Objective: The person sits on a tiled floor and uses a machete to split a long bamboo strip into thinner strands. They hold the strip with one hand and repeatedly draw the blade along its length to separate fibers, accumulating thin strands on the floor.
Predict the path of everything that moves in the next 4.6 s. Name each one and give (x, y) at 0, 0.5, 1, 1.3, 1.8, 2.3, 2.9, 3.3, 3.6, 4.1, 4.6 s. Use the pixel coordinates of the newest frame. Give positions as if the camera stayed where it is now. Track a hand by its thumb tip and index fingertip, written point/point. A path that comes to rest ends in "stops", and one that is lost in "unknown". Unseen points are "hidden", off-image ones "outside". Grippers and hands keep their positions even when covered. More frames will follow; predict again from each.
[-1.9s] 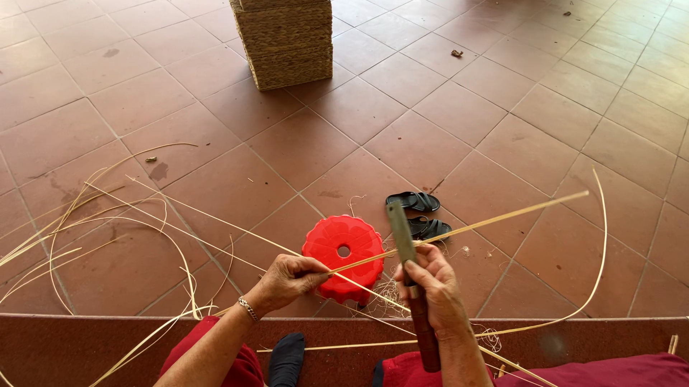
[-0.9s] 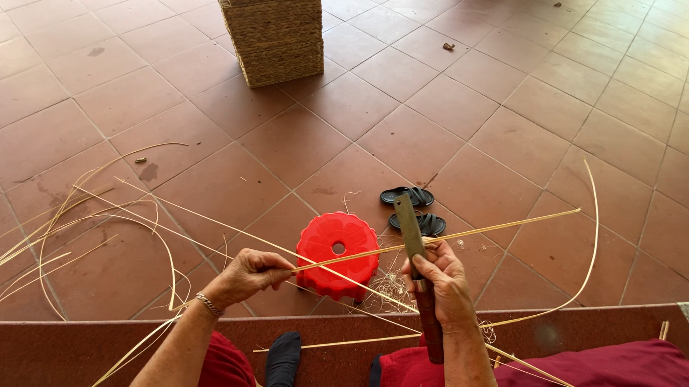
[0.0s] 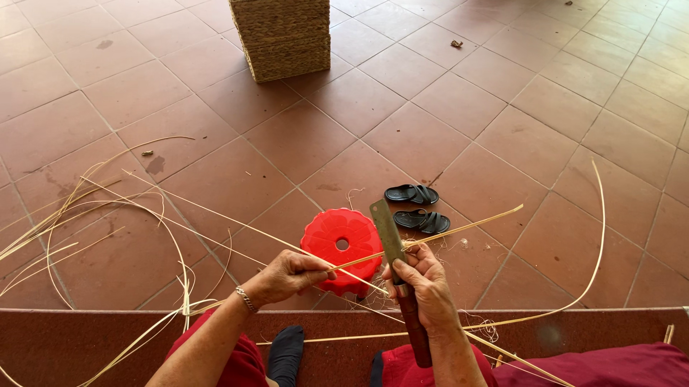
machete with wooden handle: (402, 283) (427, 282) (452, 284) (489, 282) (379, 294) (470, 269) (387, 291) (409, 287) (428, 281) (452, 276) (360, 300)
long bamboo strip: (350, 263) (330, 265) (312, 265) (291, 253) (355, 262) (341, 257) (358, 265) (361, 265) (350, 264) (346, 260) (359, 258)
left hand: (326, 276)/(333, 276) (296, 277)/(303, 278) (275, 277)/(282, 277) (264, 266)/(272, 270) (345, 270)/(351, 261) (311, 271)/(317, 271) (348, 275)/(354, 271) (330, 280)/(339, 273) (307, 279)/(316, 274) (285, 277)/(293, 273) (337, 270)/(344, 266)
right hand: (399, 261)/(398, 251) (426, 260)/(426, 248) (456, 261)/(454, 252) (501, 259)/(499, 251) (376, 272)/(368, 254) (479, 247)/(469, 229) (378, 270)/(375, 262) (405, 264)/(403, 255) (428, 259)/(428, 249) (455, 253)/(458, 244) (352, 280)/(348, 260)

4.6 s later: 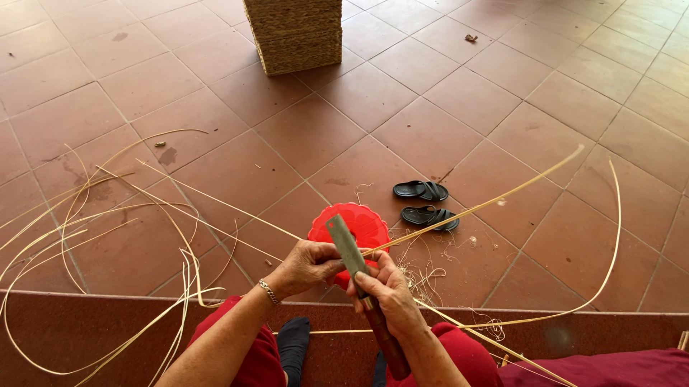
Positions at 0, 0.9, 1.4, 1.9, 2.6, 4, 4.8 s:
machete with wooden handle: (366, 295) (428, 277) (406, 282) (443, 280) (431, 279) (399, 289) (439, 279)
long bamboo strip: (366, 253) (350, 254) (363, 260) (339, 256) (355, 256) (358, 267) (339, 268)
left hand: (343, 264)/(350, 260) (315, 265)/(320, 264) (335, 271)/(343, 267) (296, 266)/(302, 266) (329, 255)/(333, 266) (341, 277)/(345, 275) (310, 279)/(317, 278)
right hand: (358, 274)/(355, 255) (429, 252)/(429, 243) (403, 260)/(403, 252) (446, 256)/(448, 246) (432, 254)/(426, 236) (395, 268)/(392, 258) (440, 256)/(442, 247)

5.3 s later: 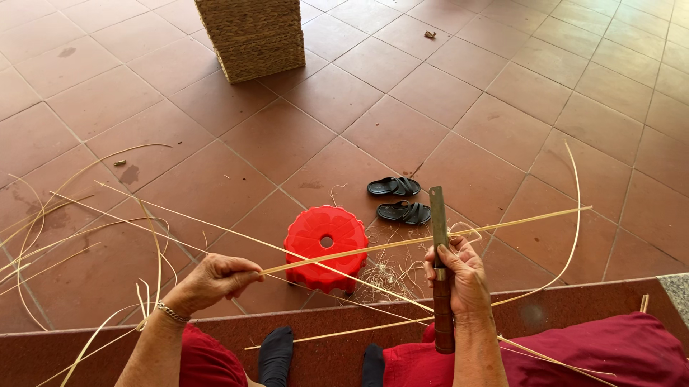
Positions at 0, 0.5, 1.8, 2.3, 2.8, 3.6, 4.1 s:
machete with wooden handle: (440, 269) (375, 292) (351, 302) (392, 281) (423, 271) (403, 278) (390, 283)
long bamboo strip: (301, 263) (306, 242) (318, 270) (331, 269) (312, 270) (305, 287) (337, 268)
left hand: (257, 276)/(264, 277) (292, 253)/(298, 250) (327, 273)/(341, 265) (316, 281)/(323, 277) (282, 283)/(290, 284) (299, 248)/(310, 241) (328, 282)/(334, 277)
right hand: (443, 246)/(445, 237) (368, 271)/(360, 246) (343, 284)/(336, 267) (389, 259)/(386, 251) (425, 250)/(424, 242) (398, 255)/(385, 236) (386, 261)/(376, 238)

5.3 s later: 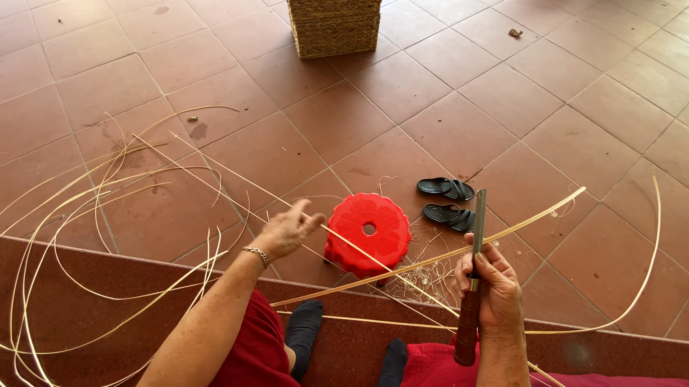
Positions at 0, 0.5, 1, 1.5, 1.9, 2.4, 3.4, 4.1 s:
machete with wooden handle: (474, 277) (437, 281) (390, 293) (436, 279) (462, 270) (384, 290) (443, 275) (391, 284)
long bamboo strip: (361, 283) (373, 249) (392, 256) (374, 257) (367, 245) (385, 249) (355, 251) (363, 253)
left hand: (322, 213)/(317, 215) (356, 257)/(360, 262) (368, 264)/(380, 258) (346, 263)/(352, 265) (326, 252)/(331, 256) (358, 261)/(363, 258) (314, 258)/(321, 260) (353, 257)/(360, 255)
right hand: (481, 256)/(469, 238) (433, 257)/(429, 233) (387, 274)/(381, 257) (435, 257)/(434, 249) (467, 248)/(465, 234) (378, 269)/(375, 255) (446, 253)/(445, 240) (389, 260)/(390, 249)

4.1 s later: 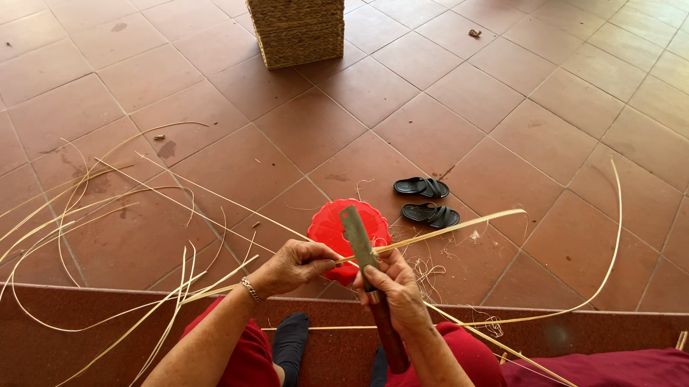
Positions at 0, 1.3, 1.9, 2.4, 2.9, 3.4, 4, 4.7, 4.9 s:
machete with wooden handle: (374, 288) (455, 263) (372, 294) (391, 285) (432, 275) (376, 293) (438, 263) (378, 290) (384, 288)
long bamboo strip: (344, 260) (332, 249) (346, 257) (354, 263) (334, 267) (351, 262) (343, 253) (351, 265) (348, 265)
left hand: (334, 266)/(341, 263) (306, 250)/(313, 261) (347, 263)/(355, 259) (341, 272)/(346, 274) (309, 275)/(315, 282) (345, 268)/(351, 267) (321, 264)/(331, 261) (339, 273)/(349, 270) (334, 273)/(344, 271)
right hand: (370, 265)/(371, 253) (461, 239)/(455, 222) (366, 273)/(361, 250) (388, 264)/(385, 254) (434, 254)/(432, 243) (376, 270)/(370, 255) (439, 239)/(428, 219) (376, 269)/(370, 259) (383, 267)/(377, 258)

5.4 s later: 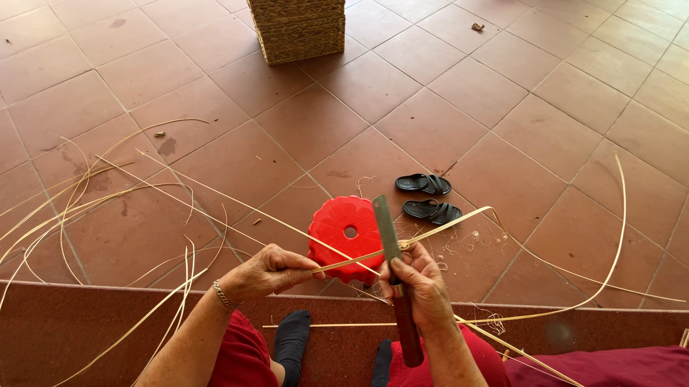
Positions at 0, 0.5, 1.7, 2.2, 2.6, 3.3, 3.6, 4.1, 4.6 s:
machete with wooden handle: (397, 281) (439, 271) (369, 293) (402, 283) (393, 285) (450, 262) (476, 256) (367, 301) (396, 287)
long bamboo strip: (336, 266) (319, 264) (350, 261) (350, 258) (351, 263) (340, 262) (329, 257) (346, 267) (351, 268)
left hand: (311, 276)/(321, 278) (280, 275)/(290, 279) (346, 273)/(355, 266) (333, 269)/(344, 266) (331, 273)/(342, 272) (310, 263)/(315, 273) (301, 268)/(309, 273) (347, 274)/(358, 268) (335, 277)/(343, 284)
right hand: (397, 259)/(395, 248) (442, 250)/(441, 242) (365, 274)/(364, 260) (400, 258)/(399, 249) (396, 262)/(393, 253) (456, 236)/(447, 223) (487, 230)/(475, 214) (360, 283)/(357, 263) (394, 266)/(391, 254)

